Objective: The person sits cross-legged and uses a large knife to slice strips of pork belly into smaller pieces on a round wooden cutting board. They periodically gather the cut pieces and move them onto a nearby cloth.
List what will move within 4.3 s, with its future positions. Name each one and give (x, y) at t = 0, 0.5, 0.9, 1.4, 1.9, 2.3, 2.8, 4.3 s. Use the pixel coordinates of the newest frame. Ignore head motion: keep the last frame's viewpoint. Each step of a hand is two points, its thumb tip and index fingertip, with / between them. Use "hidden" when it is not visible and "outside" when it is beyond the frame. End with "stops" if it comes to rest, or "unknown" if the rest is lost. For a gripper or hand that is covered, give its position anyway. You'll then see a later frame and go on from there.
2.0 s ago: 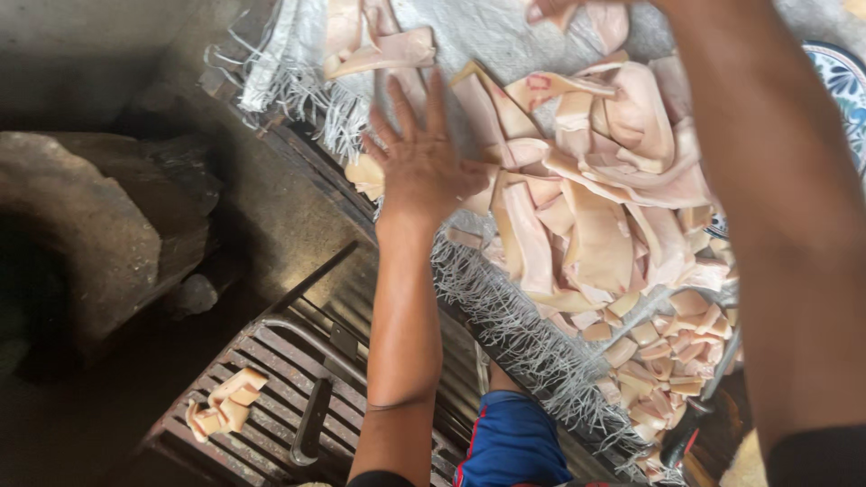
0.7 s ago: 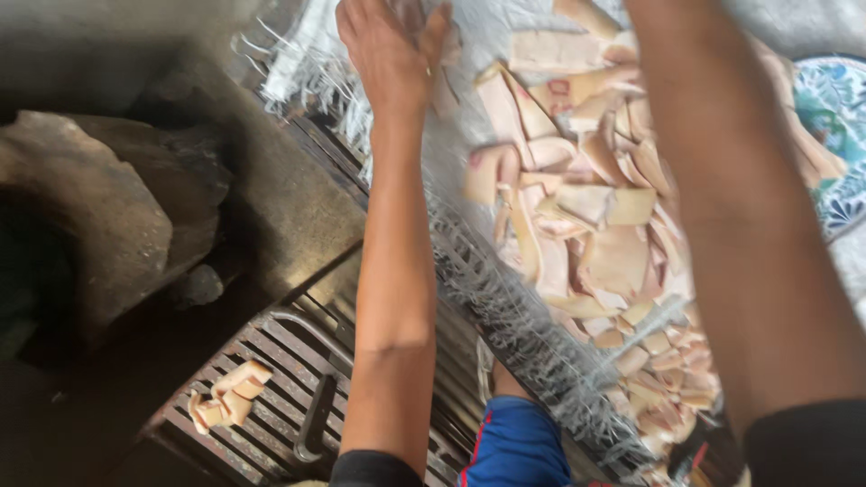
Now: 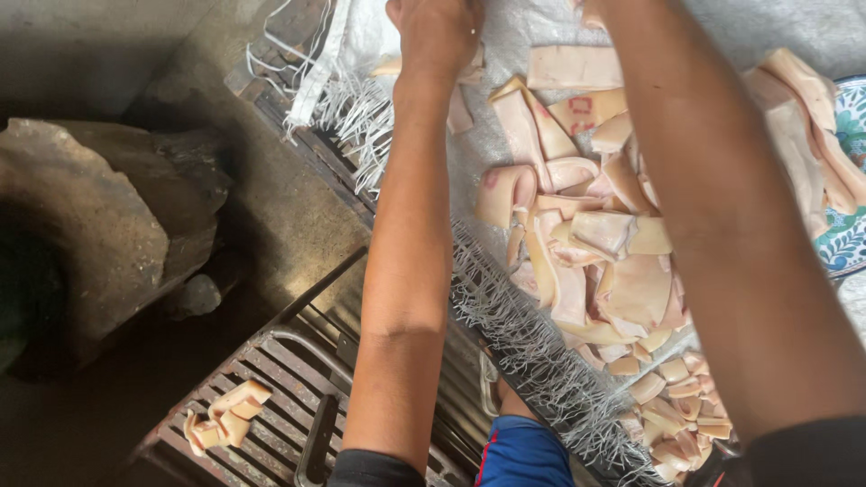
bunch of pork skin strips: (453, 68) (422, 66) (445, 71) (444, 94) (475, 87) (522, 76) (488, 101) hidden
handful of pink pork slices: (589, 14) (521, 17) (536, 7) outside (563, 7) (590, 30) (517, 76) hidden
left hand: (472, 4)/(463, 3) (423, 15)/(416, 18) (405, 127)/(432, 32) (414, 149)/(405, 94) (471, 136)/(468, 106) (521, 118)/(505, 88) (528, 139)/(521, 103) outside
right hand: (529, 147)/(532, 92) (558, 66)/(562, 16) (568, 33)/(578, 10) (570, 65)/outside unknown

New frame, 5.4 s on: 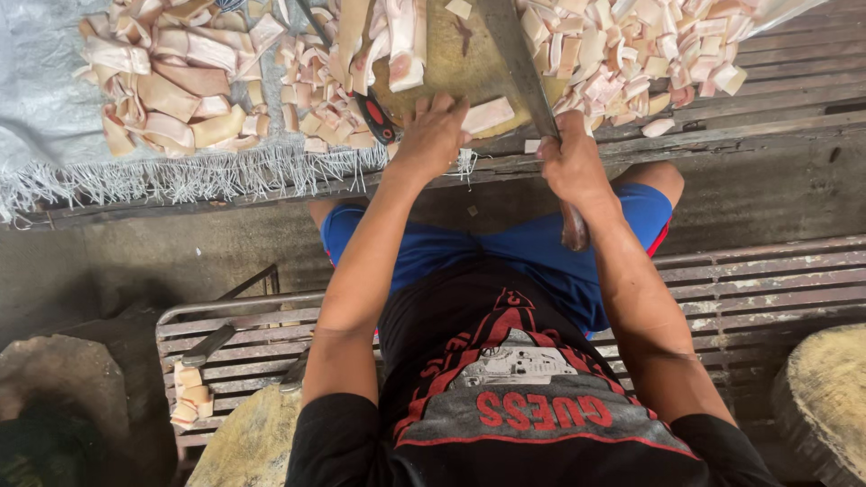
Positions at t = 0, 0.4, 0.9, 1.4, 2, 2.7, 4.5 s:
large long-bladed knife: (536, 101) (520, 109) (562, 103) (572, 104) (537, 102) (526, 107) (539, 70)
curved pork belly strip: (474, 119) (469, 113) (474, 109) (464, 110) (474, 101) (475, 98) hidden
left hand: (464, 137)/(464, 100) (463, 137)/(454, 103) (445, 135)/(450, 108) (449, 133)/(450, 110) (466, 119)/(460, 106) (470, 118)/(462, 101) outside
right hand: (546, 137)/(550, 121) (543, 170)/(549, 123) (570, 176)/(591, 132) (575, 182)/(593, 138) (559, 182)/(567, 143) (555, 192)/(561, 148) (567, 129)/(566, 80)

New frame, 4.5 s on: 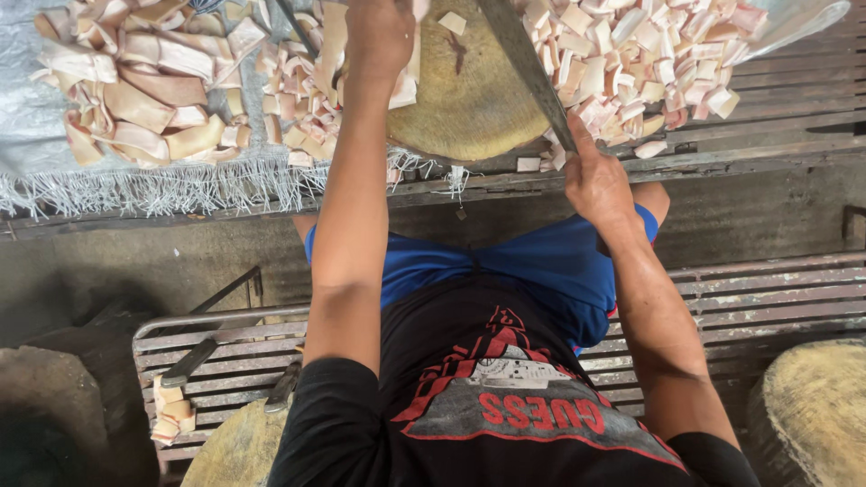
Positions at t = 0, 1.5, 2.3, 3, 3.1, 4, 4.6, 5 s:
large long-bladed knife: (548, 101) (524, 144) (543, 140) (544, 139) (562, 142) (537, 123) (540, 106) (543, 115)
pink pork belly strip: (410, 16) (474, 134) (482, 125) (481, 117) (479, 112) hidden hidden hidden
wide white pork belly strip: (405, 78) (405, 78) (405, 78) (405, 78) (405, 78) (400, 41) (403, 56) (466, 110)
left hand: outside (447, 135)/(444, 120) (459, 127)/(454, 120) (459, 126)/(452, 113) (457, 125)/(445, 107) (412, 51)/(376, 28) (407, 60)/(391, 41) (466, 143)/(457, 99)
right hand: (575, 163)/(575, 113) (556, 222)/(559, 176) (558, 230)/(567, 185) (562, 229)/(576, 190) (570, 231)/(592, 195) (565, 196)/(567, 153) (566, 165)/(566, 120) (562, 167)/(565, 123)

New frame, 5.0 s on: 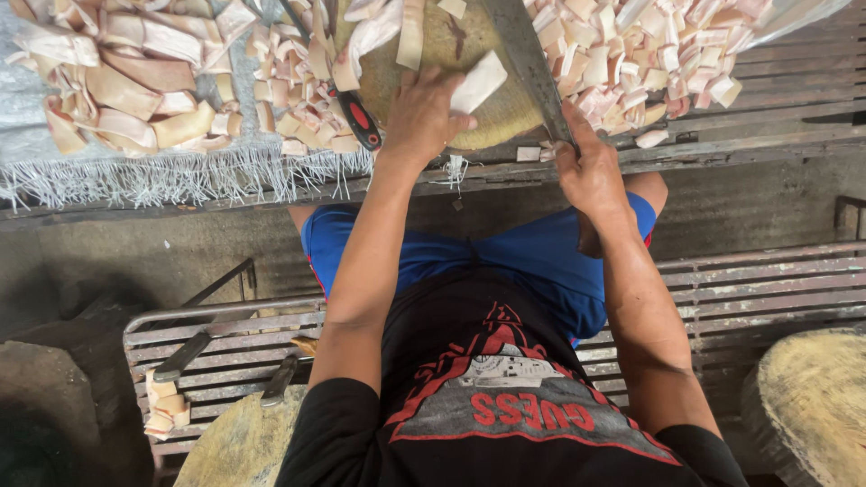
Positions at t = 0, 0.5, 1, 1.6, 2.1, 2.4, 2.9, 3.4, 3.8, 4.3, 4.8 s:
large long-bladed knife: (547, 97) (558, 117) (526, 138) (558, 129) (546, 127) (569, 127) (595, 133) (568, 130) (593, 135) (578, 139) (510, 156)
wide white pork belly strip: (470, 91) (480, 109) (465, 135) (462, 134) (461, 127) (459, 126) (464, 121) (468, 118) (466, 116) (460, 119) hidden
left hand: (468, 128)/(459, 82) (464, 136)/(468, 93) (434, 168)/(436, 133) (431, 172)/(431, 146) (438, 159)/(439, 133) (442, 157)/(442, 130) (450, 151)/(450, 124) (461, 141)/(456, 116) (465, 148)/(451, 114) (459, 144)/(443, 114) (394, 99)/(387, 90)
right hand: (565, 151)/(569, 105) (572, 176)/(582, 129) (562, 211)/(567, 170) (570, 221)/(586, 184) (561, 215)/(575, 171) (575, 209)/(595, 169) (592, 214)/(616, 176) (562, 213)/(592, 174) (589, 215)/(614, 181) (584, 221)/(604, 184) (553, 242)/(552, 200)

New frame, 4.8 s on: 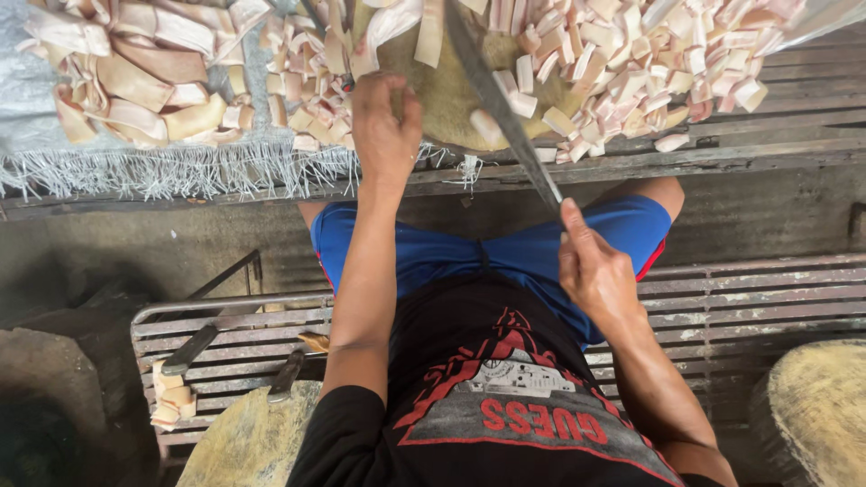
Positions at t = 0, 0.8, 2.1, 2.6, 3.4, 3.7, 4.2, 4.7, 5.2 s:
large long-bladed knife: (525, 152) (559, 102) (570, 112) (556, 130) (627, 129) (568, 129) (543, 132) (536, 140) (532, 142)
narrow pork belly strip: (430, 32) (425, 17) (510, 97) (496, 111) (512, 97) (507, 98) (494, 108) (488, 115) (491, 107)
left hand: (406, 92)/(400, 82) (435, 49)/(394, 24) (481, 121)/(503, 99) (470, 133)/(474, 105) (487, 123)/(498, 105) (483, 127)/(481, 109) (480, 128)/(476, 111) (483, 129)/(477, 117) (469, 120)/(459, 97)
right hand: (567, 239)/(568, 196) (601, 178)/(599, 144) (583, 184)/(597, 140) (586, 215)/(589, 173) (624, 209)/(650, 180) (595, 212)/(602, 171) (576, 217)/(582, 173) (571, 224)/(572, 183) (567, 227)/(571, 185)

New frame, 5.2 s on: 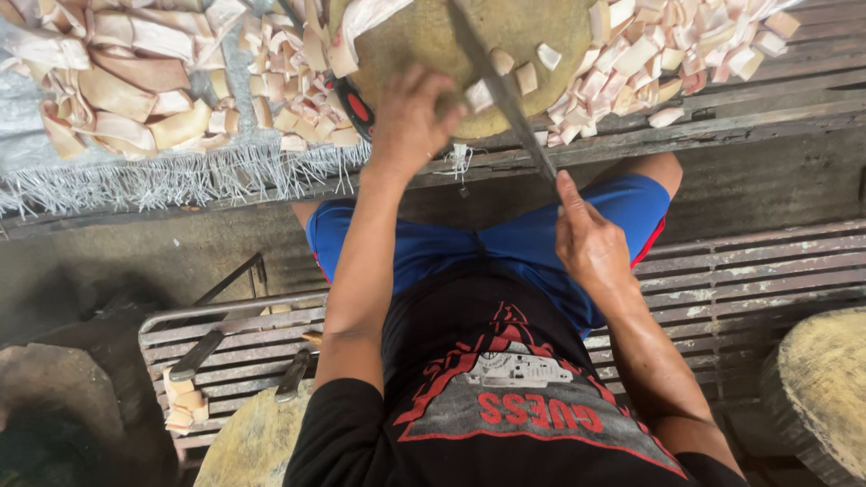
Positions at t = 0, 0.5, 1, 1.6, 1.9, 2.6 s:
large long-bladed knife: (522, 129) (568, 101) (602, 114) (548, 111) (623, 113) (524, 120)
long pale pork belly strip: (369, 14) (372, 19) (498, 80) (489, 98) (484, 100) (470, 109)
left hand: (458, 110)/(446, 88) (350, 62)/(341, 37) (453, 91)/(454, 65) (438, 115)/(437, 103) (439, 115)/(439, 104) (445, 110)/(445, 97)
right hand: (562, 214)/(564, 170) (586, 181)/(599, 138) (603, 182)/(626, 133) (577, 202)/(584, 151) (617, 190)/(649, 152) (558, 204)/(561, 160)

